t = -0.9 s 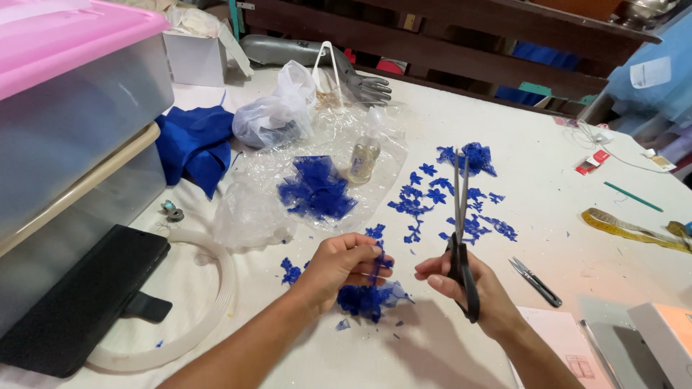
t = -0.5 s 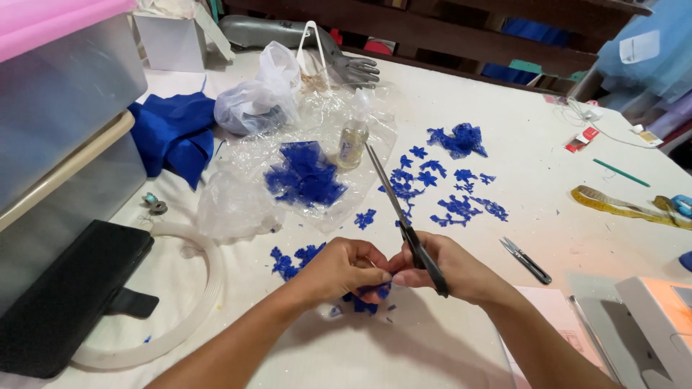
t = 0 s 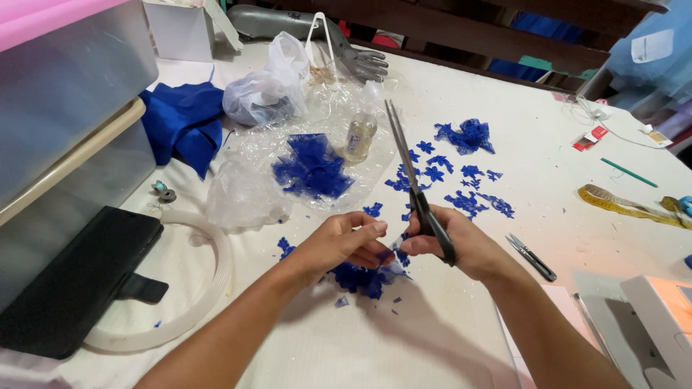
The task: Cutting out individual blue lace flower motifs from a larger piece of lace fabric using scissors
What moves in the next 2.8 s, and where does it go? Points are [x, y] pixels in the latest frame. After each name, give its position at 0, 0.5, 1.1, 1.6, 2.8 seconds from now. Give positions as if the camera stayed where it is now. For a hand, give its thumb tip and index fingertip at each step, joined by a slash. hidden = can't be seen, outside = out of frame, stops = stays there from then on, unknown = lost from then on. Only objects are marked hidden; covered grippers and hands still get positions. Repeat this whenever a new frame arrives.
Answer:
large black-handled scissors: [418, 197] [455, 154] [470, 184] [466, 224] [448, 291]
strip of blue floral lace: [394, 257] [394, 234] [399, 235] [396, 238] [353, 246]
left hand: [389, 223]/[385, 237] [384, 219]/[384, 267] [422, 269]/[415, 256] [406, 260]/[400, 214] [356, 257]/[367, 237]
right hand: [401, 247]/[409, 233] [426, 202]/[435, 190] [431, 226]/[441, 218] [422, 254]/[437, 252] [460, 325]/[480, 313]

